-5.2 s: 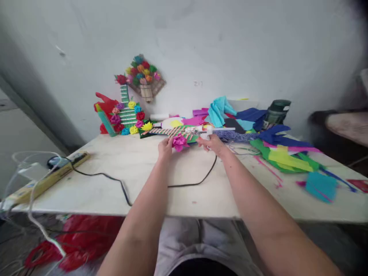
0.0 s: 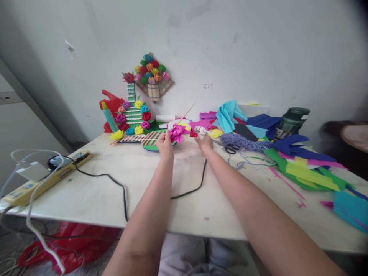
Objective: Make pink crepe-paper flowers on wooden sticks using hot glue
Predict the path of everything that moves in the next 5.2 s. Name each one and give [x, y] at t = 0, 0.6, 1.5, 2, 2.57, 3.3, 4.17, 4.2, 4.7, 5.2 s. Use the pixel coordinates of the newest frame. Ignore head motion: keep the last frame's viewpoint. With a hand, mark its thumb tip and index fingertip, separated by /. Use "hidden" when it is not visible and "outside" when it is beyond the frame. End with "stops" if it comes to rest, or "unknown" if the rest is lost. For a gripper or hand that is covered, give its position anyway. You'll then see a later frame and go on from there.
pink crepe-paper flower: hidden [194, 142] [198, 156] [198, 157] [197, 156] [196, 156] [197, 156] [197, 156] [198, 157] [199, 159]
white hot glue gun: [201, 133] [206, 141] [202, 144] stops
thin wooden stick: hidden [204, 131] [201, 148] [200, 149] [200, 148] [202, 147] stops
right hand: [195, 139]/[198, 138] [210, 141]/[210, 141] [205, 151]/[199, 148] [204, 151]/[199, 148] [207, 150]/[203, 149] [211, 150]/[207, 149] [217, 150]/[213, 148] [217, 150]/[213, 149] [213, 151]/[210, 151] [206, 151]/[200, 149]

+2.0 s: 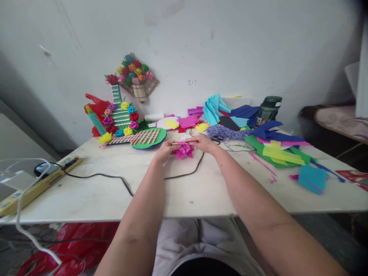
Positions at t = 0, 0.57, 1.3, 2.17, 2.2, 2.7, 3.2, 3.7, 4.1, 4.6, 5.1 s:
right hand: [190, 144]/[185, 142] [192, 143]/[189, 143] [196, 143]/[193, 142] [202, 142]/[198, 141] [202, 142]/[198, 141] [197, 143]/[195, 144] [192, 144]/[186, 143] [187, 144]/[189, 147] [186, 145]/[189, 145] [186, 145]/[187, 144] [186, 144]/[185, 144]

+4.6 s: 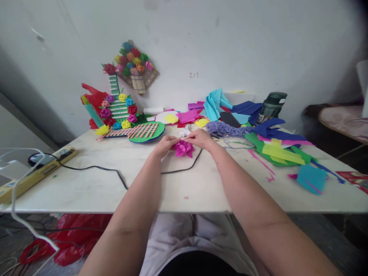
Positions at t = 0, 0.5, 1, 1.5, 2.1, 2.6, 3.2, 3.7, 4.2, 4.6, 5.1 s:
pink crepe-paper flower: [183, 149] [184, 148] [184, 147] [184, 148] [185, 148] [185, 147] [182, 142] [181, 138] stops
left hand: [183, 139]/[179, 144] [182, 139]/[178, 143] [182, 140]/[179, 143] [184, 141]/[181, 143] [184, 140]/[181, 143] [180, 140]/[181, 141] [175, 136]/[179, 135] [182, 139]/[175, 127] [183, 138]/[176, 128] [182, 138]/[177, 129] [181, 138]/[176, 131]

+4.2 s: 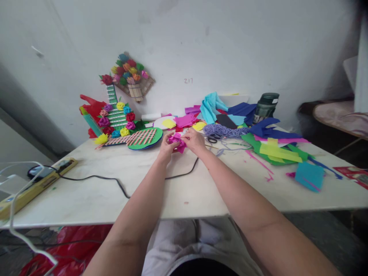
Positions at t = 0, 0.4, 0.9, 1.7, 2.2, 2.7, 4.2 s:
left hand: [181, 143]/[174, 133] [179, 143]/[174, 134] [179, 143]/[173, 136] [178, 143]/[176, 136] [177, 144]/[176, 134] [177, 144]/[176, 136] [177, 145]/[177, 140]

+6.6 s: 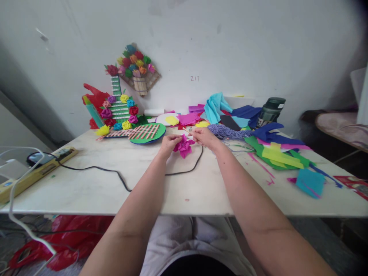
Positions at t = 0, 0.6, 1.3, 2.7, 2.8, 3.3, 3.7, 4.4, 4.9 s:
right hand: [189, 133]/[191, 138] [190, 132]/[190, 137] [189, 139]/[184, 137] [186, 138]/[182, 136] [186, 138]/[181, 135] [185, 137]/[184, 139] [185, 138]/[183, 139] [185, 140]/[182, 138] [187, 138]/[185, 135]

